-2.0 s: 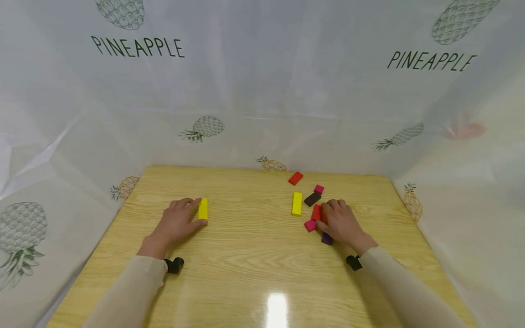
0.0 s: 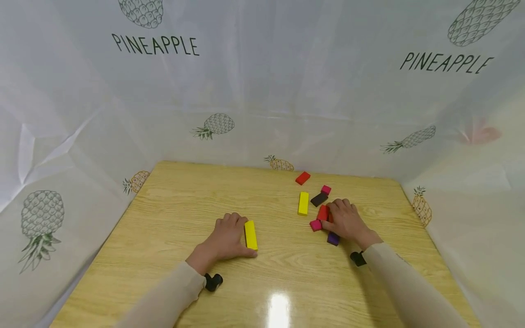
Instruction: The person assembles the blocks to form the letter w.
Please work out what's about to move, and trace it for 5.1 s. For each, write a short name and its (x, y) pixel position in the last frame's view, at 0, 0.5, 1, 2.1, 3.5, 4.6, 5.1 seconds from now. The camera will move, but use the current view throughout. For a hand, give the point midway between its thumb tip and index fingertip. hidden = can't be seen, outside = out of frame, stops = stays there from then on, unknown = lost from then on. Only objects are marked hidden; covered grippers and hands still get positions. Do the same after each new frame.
red rectangular block: (323, 212) (323, 212) (323, 210) (297, 202) (249, 208) (249, 214) (249, 214)
right hand: (328, 217) (328, 216) (328, 214) (301, 205) (251, 210) stops

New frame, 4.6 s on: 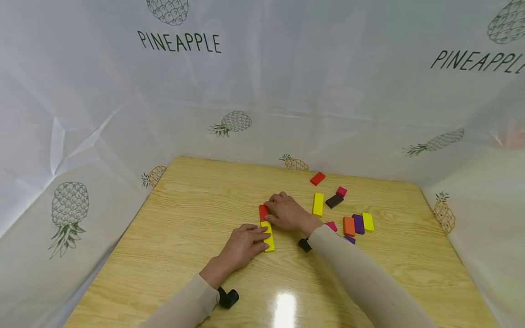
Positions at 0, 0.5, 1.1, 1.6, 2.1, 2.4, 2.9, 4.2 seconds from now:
small purple square block: (350, 240) (350, 240) (350, 240) (350, 240) (350, 240) (350, 240) (350, 240) (318, 242)
right hand: (266, 213) (266, 212) (285, 214) (310, 217) (341, 228) (352, 236) (355, 246) (323, 247)

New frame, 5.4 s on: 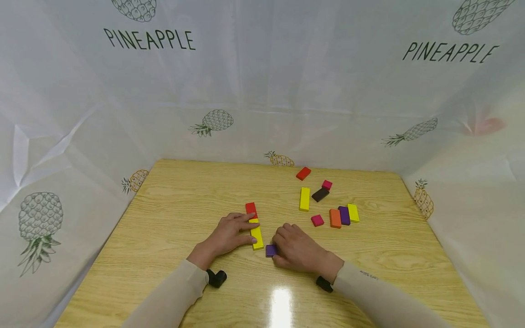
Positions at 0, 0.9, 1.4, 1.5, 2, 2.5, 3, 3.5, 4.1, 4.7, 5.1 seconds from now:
orange rectangular block: (336, 218) (336, 218) (336, 218) (336, 218) (336, 218) (336, 218) (335, 217) (335, 215) (327, 214) (310, 216) (301, 219)
right hand: (275, 254) (272, 255) (282, 244) (287, 240) (332, 223) (340, 220) (341, 220) (341, 220) (333, 218) (315, 220) (305, 223)

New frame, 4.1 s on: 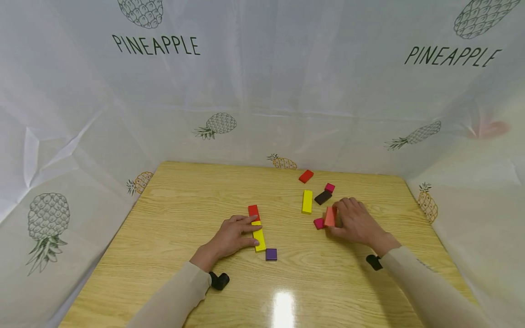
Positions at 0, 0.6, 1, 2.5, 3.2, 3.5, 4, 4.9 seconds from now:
orange rectangular block: (330, 217) (312, 219) (303, 222) (289, 231) (283, 238) stops
right hand: (336, 221) (318, 223) (307, 226) (293, 236) (287, 242) (285, 243) (285, 244) (308, 220)

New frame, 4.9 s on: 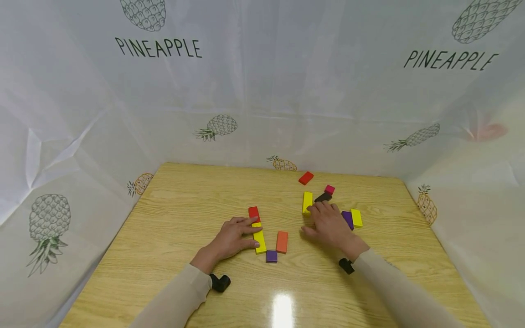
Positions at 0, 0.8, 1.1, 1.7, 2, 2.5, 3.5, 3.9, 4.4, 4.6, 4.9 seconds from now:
black rectangular block: (323, 198) (323, 198) (321, 198) (322, 198) (323, 197) (311, 199) (286, 216) (285, 218) (284, 221) stops
right hand: (308, 222) (329, 202) (328, 201) (330, 202) (331, 201) (317, 202) (289, 219) (288, 219) (287, 223) stops

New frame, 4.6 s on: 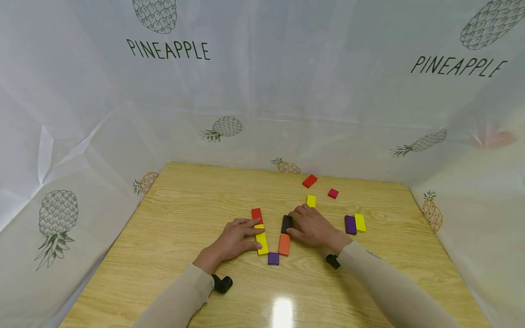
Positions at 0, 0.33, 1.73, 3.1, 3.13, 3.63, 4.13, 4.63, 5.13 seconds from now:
small pink square block: hidden hidden hidden (323, 228) (323, 228) (318, 222) (301, 214) stops
right hand: (290, 226) (290, 227) (303, 216) (328, 231) (328, 231) (324, 227) (307, 217) stops

